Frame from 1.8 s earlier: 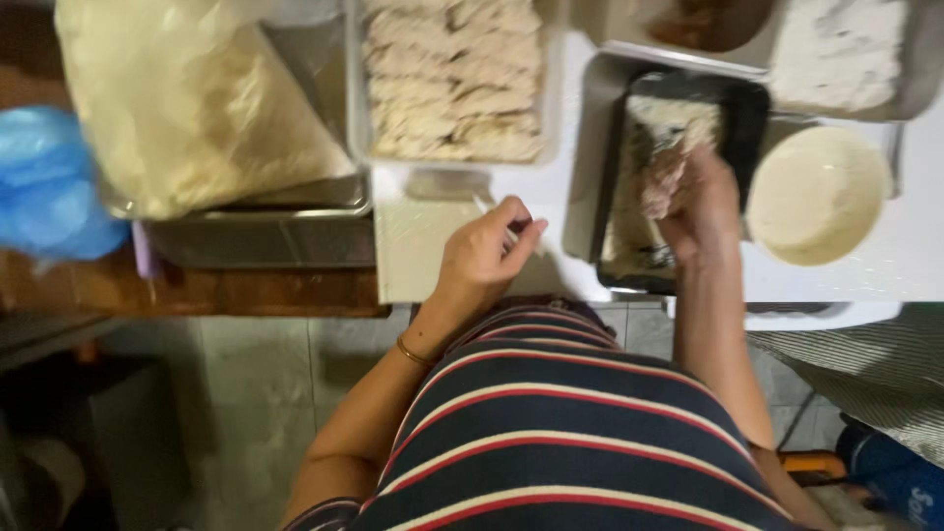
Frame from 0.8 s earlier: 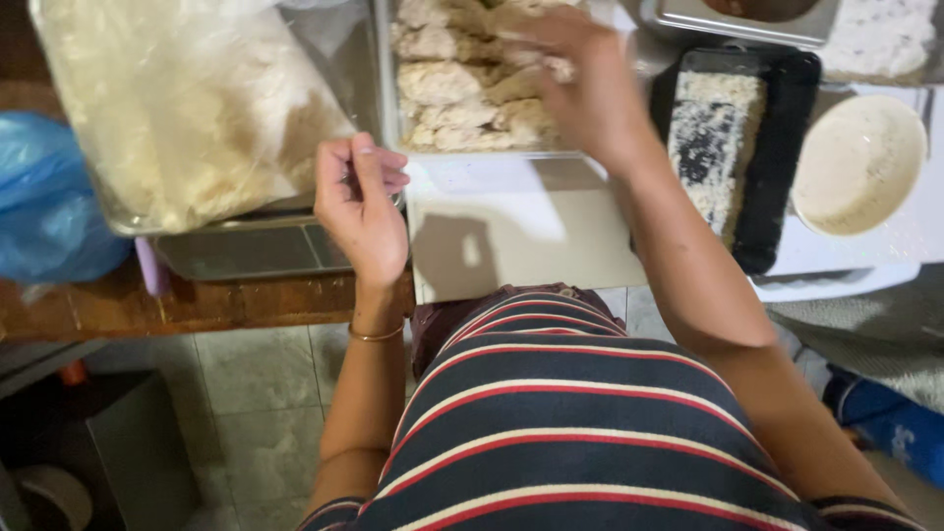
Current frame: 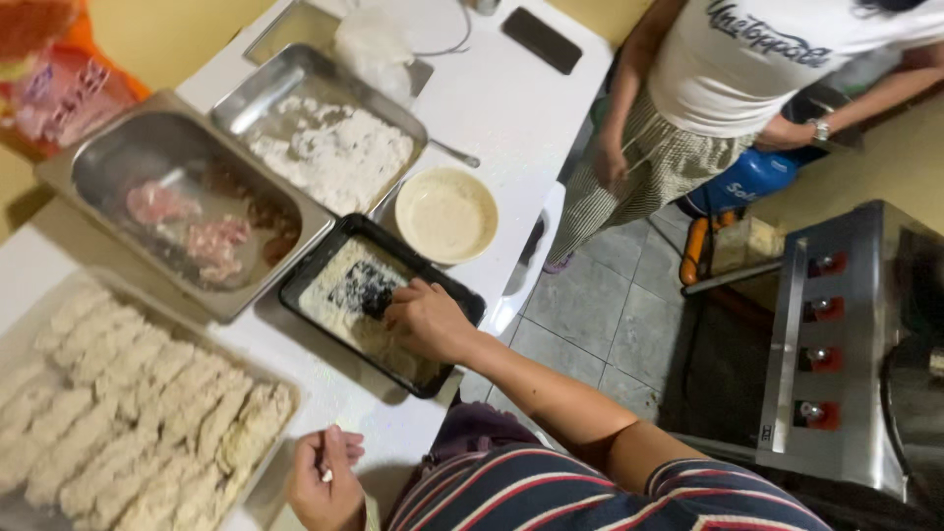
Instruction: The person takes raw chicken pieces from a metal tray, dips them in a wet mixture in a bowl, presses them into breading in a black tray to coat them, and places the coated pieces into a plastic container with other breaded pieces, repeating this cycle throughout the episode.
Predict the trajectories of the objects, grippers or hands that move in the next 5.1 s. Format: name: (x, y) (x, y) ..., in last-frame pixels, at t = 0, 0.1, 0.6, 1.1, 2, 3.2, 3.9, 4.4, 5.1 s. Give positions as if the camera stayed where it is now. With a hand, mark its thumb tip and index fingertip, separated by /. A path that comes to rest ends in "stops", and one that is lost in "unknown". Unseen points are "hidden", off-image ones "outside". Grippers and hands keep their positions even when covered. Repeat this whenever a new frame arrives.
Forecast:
chicken strip: (218, 237) (218, 237) (128, 336) (12, 462) (95, 146) (417, 253) (408, 236) (411, 223) (439, 176)
left hand: (332, 435)/(340, 441) (366, 466)/(374, 471) outside outside outside outside outside outside outside
right hand: (411, 337)/(397, 322) (425, 359)/(408, 335) (92, 395)/(44, 364) outside outside (439, 240)/(435, 238) (419, 253)/(418, 225) (430, 222)/(423, 209) (446, 177)/(449, 159)

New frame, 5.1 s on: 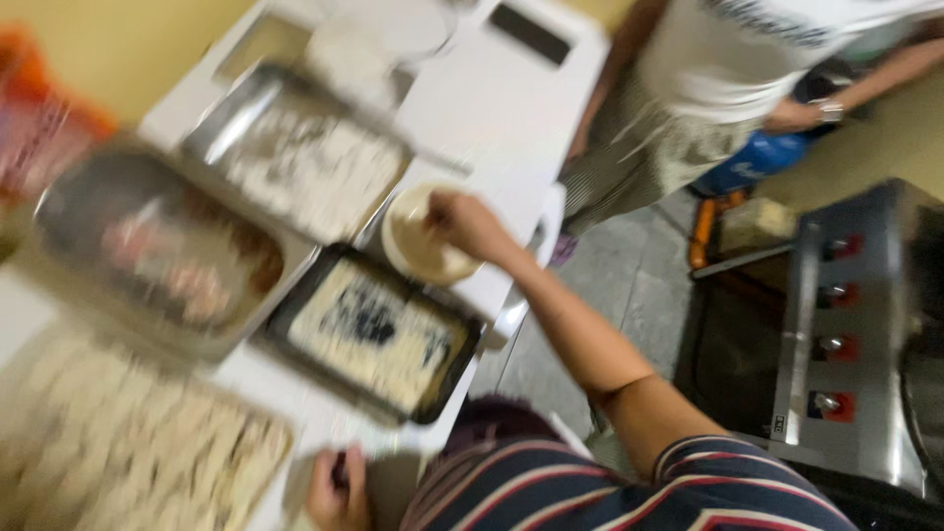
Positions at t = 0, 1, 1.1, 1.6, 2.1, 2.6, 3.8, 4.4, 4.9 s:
chicken strip: (432, 229) (354, 223) (350, 223) (312, 212) (313, 226) (294, 223) hidden hidden hidden
left hand: (354, 445)/(353, 453) (378, 441)/(372, 458) (380, 442)/(374, 459) (366, 442)/(362, 450) (343, 455)/(340, 473) (330, 446)/(326, 464) (333, 449)/(324, 461) (328, 448)/(319, 464) (319, 464)/(309, 480)
right hand: (434, 234)/(436, 224) (366, 204)/(340, 212) (341, 192)/(326, 197) (317, 209)/(312, 202) (321, 219)/(318, 216) (284, 204)/(269, 200) unknown

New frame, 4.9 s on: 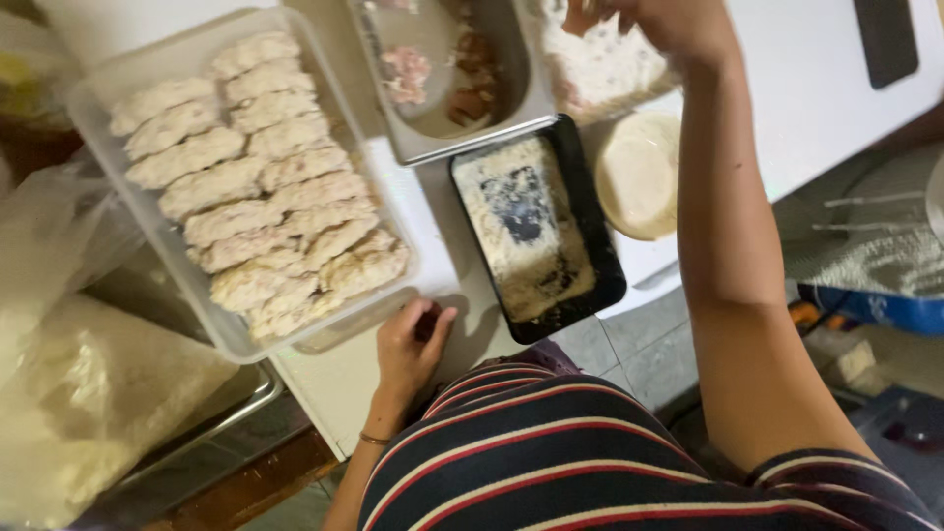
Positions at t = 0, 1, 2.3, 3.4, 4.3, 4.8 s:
chicken strip: hidden hidden hidden hidden (530, 58) (554, 31)
left hand: (452, 310)/(434, 317) (456, 328)/(440, 332) (423, 312)/(409, 319) (419, 318)/(402, 325) (411, 277)/(396, 281) (420, 281)/(402, 284)
right hand: (589, 23)/(581, 21) (491, 82)/(486, 60) (411, 0)/outside (589, 51)/(590, 33) (526, 45)/outside (532, 35)/(544, 12)

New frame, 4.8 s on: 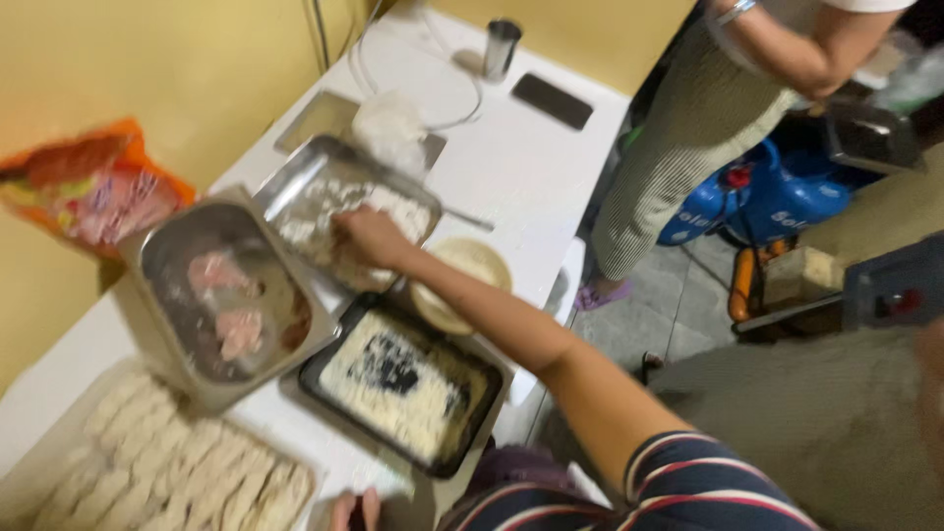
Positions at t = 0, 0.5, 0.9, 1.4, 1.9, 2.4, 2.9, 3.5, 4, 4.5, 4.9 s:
chicken strip: (344, 240) (400, 247) (453, 277) (449, 280) (460, 285) (462, 294) (449, 341) (406, 427) (406, 425) (424, 447) (389, 415)
left hand: (371, 468)/(359, 481) (372, 483)/(363, 502) (362, 472)/(354, 489) (365, 478)/(358, 495) (387, 437)/(382, 463) (403, 440)/(403, 469) (401, 440)/(396, 472) (397, 443)/(396, 470) (392, 445)/(393, 470) (394, 462)/(401, 463) (389, 452)/(394, 458)
right hand: (333, 251)/(332, 235) (396, 253)/(391, 243) (475, 283)/(459, 272) (457, 278)/(458, 270) (477, 282)/(473, 270) (474, 284)/(472, 281) (459, 344)/(447, 332) (413, 424)/(392, 407) (423, 431)/(407, 419) (443, 454)/(443, 416) (396, 437)/(390, 429)

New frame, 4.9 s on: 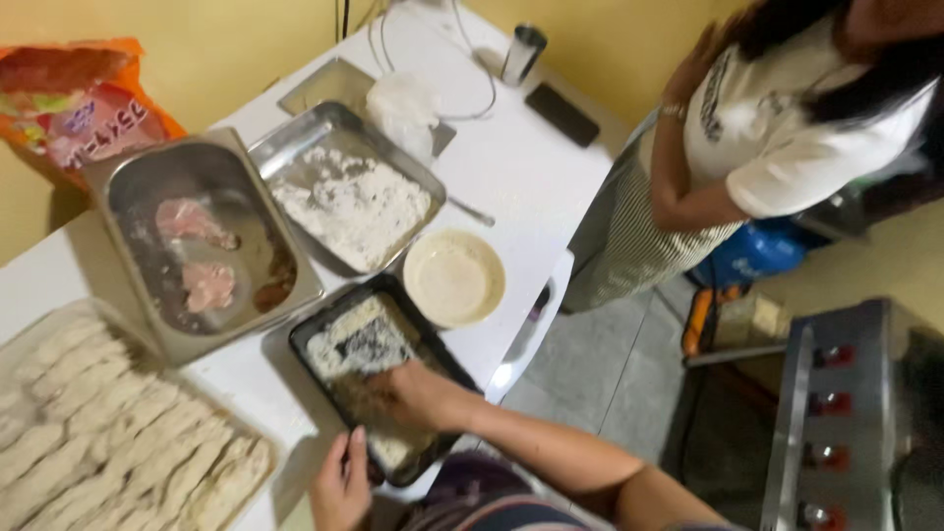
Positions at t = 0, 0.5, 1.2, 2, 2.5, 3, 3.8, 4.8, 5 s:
chicken strip: (369, 395) (368, 390) (394, 413) (367, 394) (369, 405) (371, 378) (372, 401) (375, 396) (374, 385)
black breading tray: (383, 378) (375, 380) (382, 372) (378, 368) (373, 366) (371, 365) stops
left hand: (361, 435)/(364, 442) (346, 437)/(360, 452) (355, 429)/(366, 448) (357, 421)/(368, 440) (352, 417)/(364, 428) (350, 414)/(361, 429) stops
right hand: (373, 419)/(368, 410) (385, 395)/(365, 381) (417, 430)/(417, 399) (378, 407)/(350, 376) (380, 410)/(357, 389) (400, 393)/(370, 356) (381, 412)/(367, 387) (393, 388)/(373, 361) (387, 398)/(363, 368)

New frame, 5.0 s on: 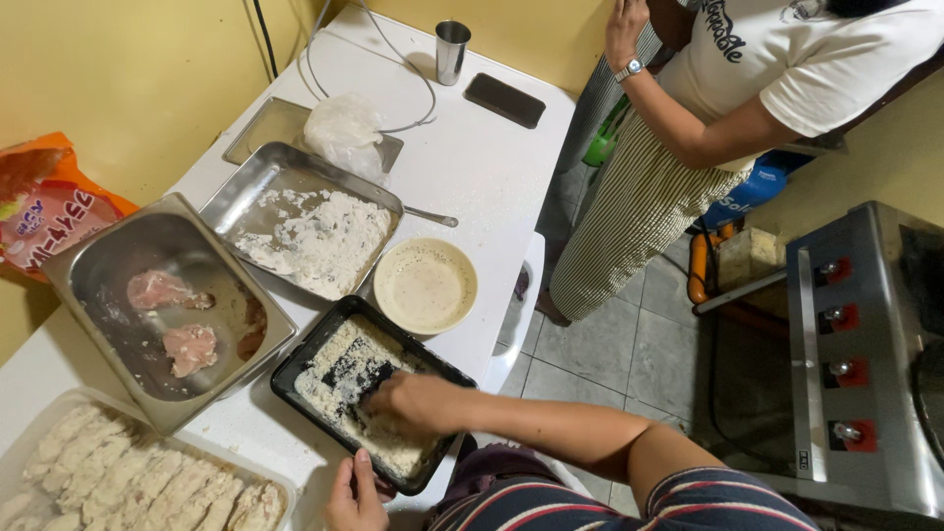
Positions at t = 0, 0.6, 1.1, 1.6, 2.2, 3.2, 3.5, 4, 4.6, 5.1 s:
chicken strip: (383, 417) (383, 410) (380, 411) (390, 393) (393, 366) (374, 423) (374, 433) (383, 429) (374, 415) (361, 404)
left hand: (361, 451)/(377, 461) (364, 449)/(378, 456) (359, 441)/(376, 450) (362, 439)/(377, 441) (371, 444)/(381, 461) (363, 458)/(377, 472) (360, 457)/(375, 467) (360, 455)/(373, 467) (351, 454)/(366, 467) (348, 456)/(363, 464)
right hand: (399, 427)/(369, 402) (387, 413)/(371, 395) (394, 425)/(373, 405) (366, 381)/(369, 391) (389, 306)/(357, 358) (368, 443)/(340, 430) (394, 427)/(374, 406) (396, 441)/(376, 413) (363, 414)/(349, 414) (348, 402)/(354, 417)

